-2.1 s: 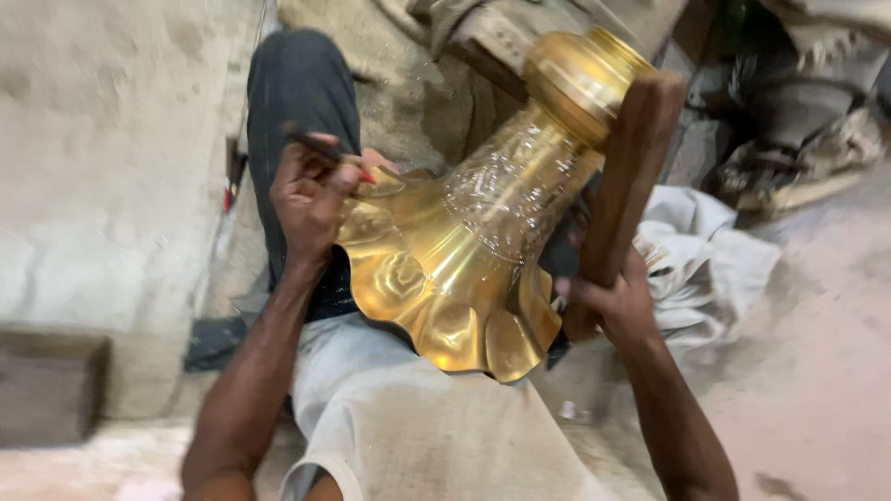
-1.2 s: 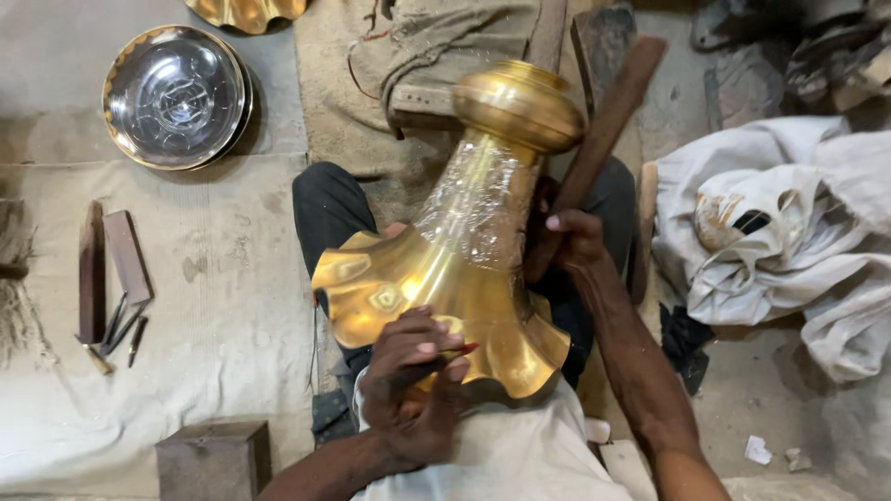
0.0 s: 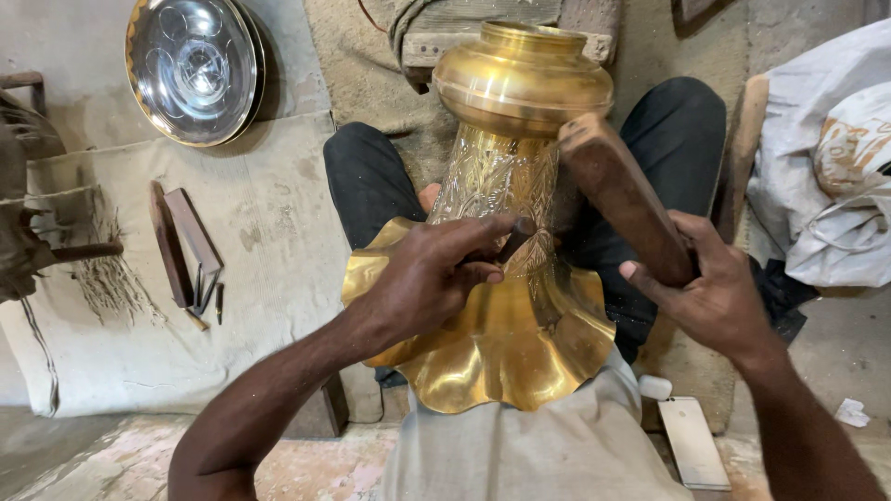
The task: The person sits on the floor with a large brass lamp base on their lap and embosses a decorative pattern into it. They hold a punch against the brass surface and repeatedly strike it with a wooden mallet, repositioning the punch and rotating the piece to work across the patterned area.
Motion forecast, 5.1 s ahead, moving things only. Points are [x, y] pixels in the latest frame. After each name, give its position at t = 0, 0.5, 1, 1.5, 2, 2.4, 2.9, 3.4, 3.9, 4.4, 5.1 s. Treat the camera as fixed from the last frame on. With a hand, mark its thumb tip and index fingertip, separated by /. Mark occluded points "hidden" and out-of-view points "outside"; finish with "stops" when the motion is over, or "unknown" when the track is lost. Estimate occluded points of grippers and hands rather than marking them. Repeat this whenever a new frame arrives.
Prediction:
metal punch with red tip: [512, 244] [502, 248] [495, 241] [503, 243] [514, 266] [471, 236] [473, 249] stops
wooden mallet stick: [629, 202] [598, 217] [618, 171] [623, 158] [576, 238] [623, 200] [551, 179] [529, 201] [528, 196] [526, 188] [536, 200]
left hand: [493, 267]/[523, 219] [494, 266]/[506, 229] [492, 274]/[500, 219] [496, 280]/[501, 217] [489, 288]/[519, 242] [488, 271]/[479, 218] [485, 274]/[470, 222] [487, 273]/[470, 240] [482, 276]/[467, 246] [487, 276]/[471, 235] [488, 277]/[475, 233]
right hand: [628, 273]/[656, 215] [652, 256]/[646, 192] [645, 253]/[632, 186] [643, 268]/[634, 200] [639, 290]/[629, 227] [636, 269]/[651, 206] [653, 196]/[650, 159] [642, 208]/[626, 171] [644, 206]/[636, 171] [657, 214]/[636, 180] [638, 220]/[640, 194]

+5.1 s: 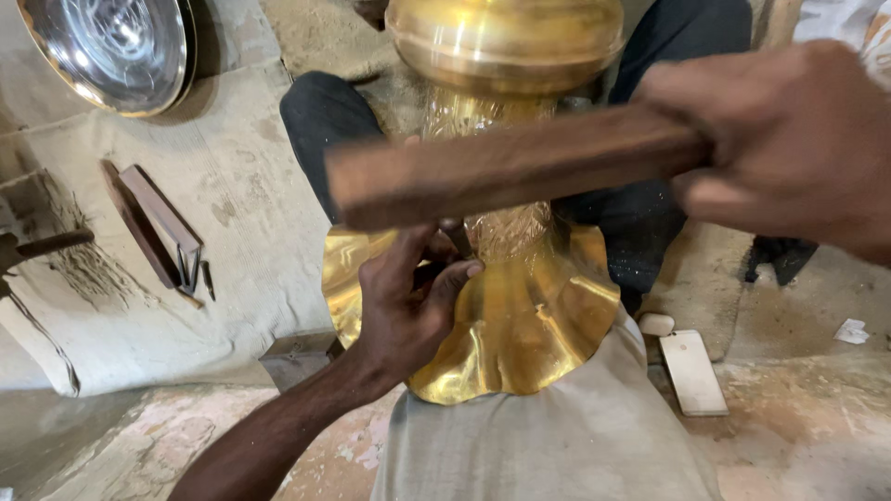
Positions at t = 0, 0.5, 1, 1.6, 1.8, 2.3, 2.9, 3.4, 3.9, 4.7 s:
metal punch with red tip: [458, 239] [463, 237] [470, 241] [504, 229] [516, 237] [523, 238] [516, 235] [515, 237] [507, 235] [497, 239]
wooden mallet stick: [526, 164] [529, 157] [547, 156] [629, 148] [611, 180] [598, 191] [793, 125] [635, 173] [606, 178] [578, 185]
left hand: [477, 263]/[458, 218] [479, 270]/[461, 212] [480, 274]/[467, 222] [487, 251]/[518, 205] [490, 253]/[534, 207] [490, 245]/[534, 219] [486, 256]/[526, 214] [467, 252]/[523, 211] [466, 253]/[513, 208] [483, 267]/[503, 206]
right hand: [645, 183]/[648, 151] [641, 188]/[643, 162] [657, 197]/[645, 175] [629, 241]/[657, 205] [624, 239]/[658, 194] [649, 232]/[665, 179] [645, 249]/[664, 178] [645, 248]/[664, 175] [650, 242]/[661, 162] [653, 231]/[649, 178]

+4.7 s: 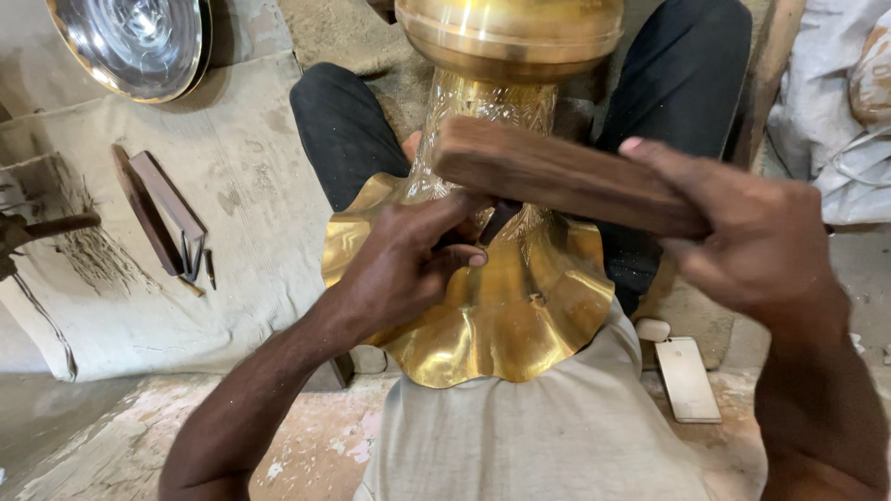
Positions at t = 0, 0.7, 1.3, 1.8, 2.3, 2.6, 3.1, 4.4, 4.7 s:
metal punch with red tip: [496, 224] [532, 208] [528, 206] [516, 210] [534, 219] [540, 231] [531, 219] stops
wooden mallet stick: [578, 178] [634, 114] [622, 135] [594, 160] [615, 152] [595, 197] [651, 136] [606, 183] [616, 174]
left hand: [481, 252]/[503, 191] [521, 237]/[548, 174] [515, 241]/[530, 182] [515, 253]/[515, 182] [509, 253]/[538, 191] [515, 262]/[550, 197] [514, 249]/[541, 185] [516, 246]/[550, 185] [516, 246]/[544, 190]
right hand: [651, 225]/[648, 172] [625, 223]/[671, 137] [662, 204]/[671, 141] [658, 216]/[649, 144] [645, 246]/[653, 181] [637, 258]/[652, 198] [639, 241]/[683, 174] [655, 236]/[672, 209] [662, 230]/[676, 204]

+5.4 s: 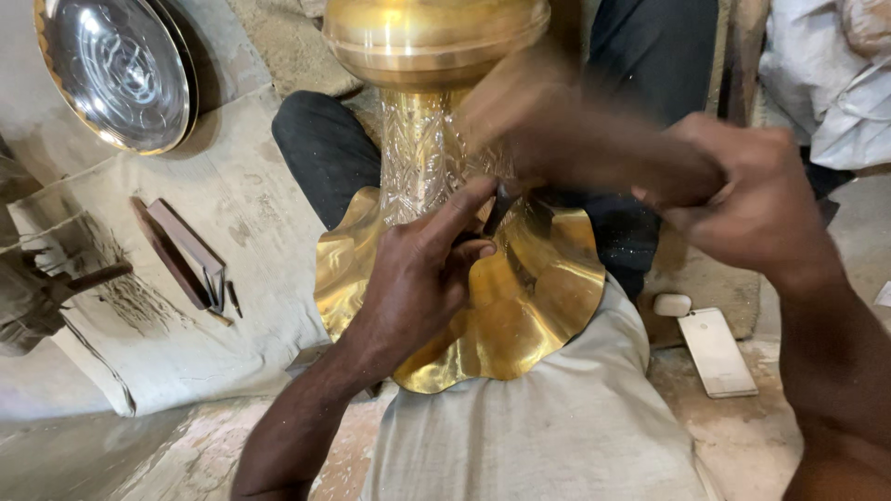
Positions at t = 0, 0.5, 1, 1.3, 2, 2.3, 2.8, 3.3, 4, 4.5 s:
metal punch with red tip: [498, 210] [499, 211] [498, 217] [448, 209] [455, 230] [457, 220] [461, 221] [467, 223] [485, 201] [493, 217]
wooden mallet stick: [596, 143] [637, 106] [640, 102] [576, 123] [497, 167] [484, 115] [516, 101] [538, 109] [550, 135] [550, 169]
left hand: [485, 248]/[495, 178] [479, 251]/[492, 182] [491, 254]/[493, 187] [480, 242]/[459, 187] [474, 242]/[470, 208] [478, 246]/[467, 217] [476, 249]/[470, 216] [479, 255]/[474, 218] [501, 240]/[503, 183] [494, 238]/[505, 169]
right hand: [638, 198]/[646, 171] [635, 199]/[644, 176] [628, 205]/[639, 185] [627, 202]/[645, 178] [614, 170]/[616, 138] [637, 158]/[627, 129] [635, 171]/[616, 137] [643, 177]/[616, 146] [652, 191]/[637, 161] [642, 180]/[643, 154]

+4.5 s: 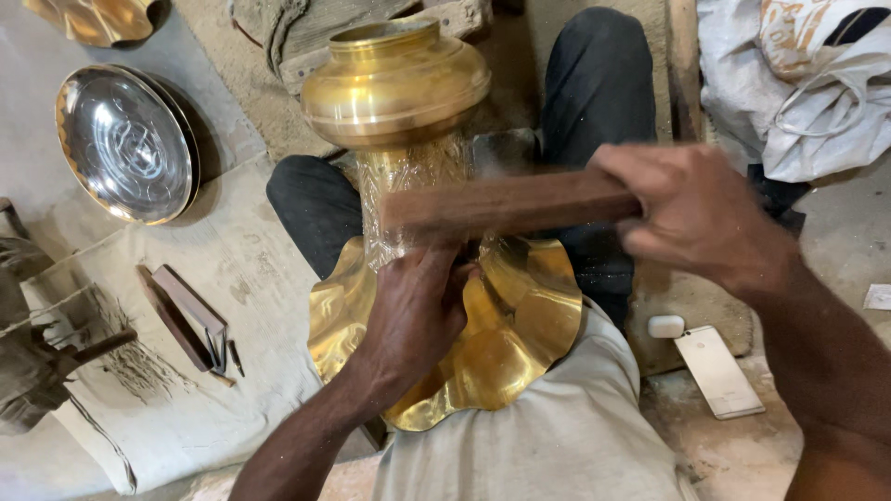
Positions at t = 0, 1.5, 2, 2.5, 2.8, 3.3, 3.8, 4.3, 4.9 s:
metal punch with red tip: [466, 252] [475, 237] [484, 244] [454, 241] [446, 259] [445, 254] [453, 253] [447, 257] [252, 237]
wooden mallet stick: [515, 205] [570, 118] [533, 197] [527, 173] [508, 212] [519, 196] [540, 200] [531, 196] [621, 120]
left hand: [470, 271]/[472, 208] [468, 272]/[474, 215] [472, 274]/[480, 215] [442, 274]/[454, 216] [446, 281]/[448, 239] [443, 284]/[440, 249] [447, 282]/[458, 242] [444, 285]/[449, 237] [306, 262]/[270, 218]
right hand: [598, 207]/[594, 184] [608, 215]/[599, 201] [614, 238]/[605, 216] [576, 227]/[587, 180] [596, 217]/[577, 169] [621, 211]/[591, 165] [604, 221]/[605, 197] [606, 215]/[602, 178] [585, 211]/[603, 185]

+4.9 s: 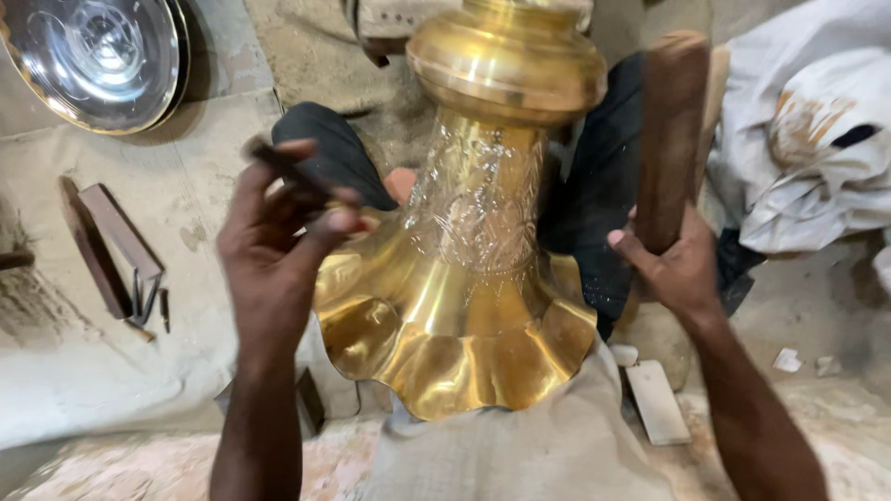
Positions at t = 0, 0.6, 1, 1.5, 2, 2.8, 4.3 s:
engraved brass lamp base: [473, 223] [476, 230] [470, 240] [461, 232] [460, 254] [489, 181] [475, 211]
metal punch with red tip: [299, 178] [298, 223] [285, 223] [285, 222] [337, 289] [421, 282] [430, 197]
wooden mallet stick: [668, 160] [587, 200] hidden hidden hidden hidden [694, 170]
left hand: [355, 221]/[323, 162] [326, 233]/[290, 199] [309, 229]/[276, 202] [308, 224]/[270, 201] [364, 282]/[329, 269] [445, 292]/[422, 267] [447, 250]/[442, 179]
right hand: [610, 236]/[633, 215] [571, 230]/[590, 173] [576, 175]/[570, 149] [572, 154]/[532, 149] [582, 116]/[535, 123] [574, 105]/[541, 90] [677, 207]/[673, 200]

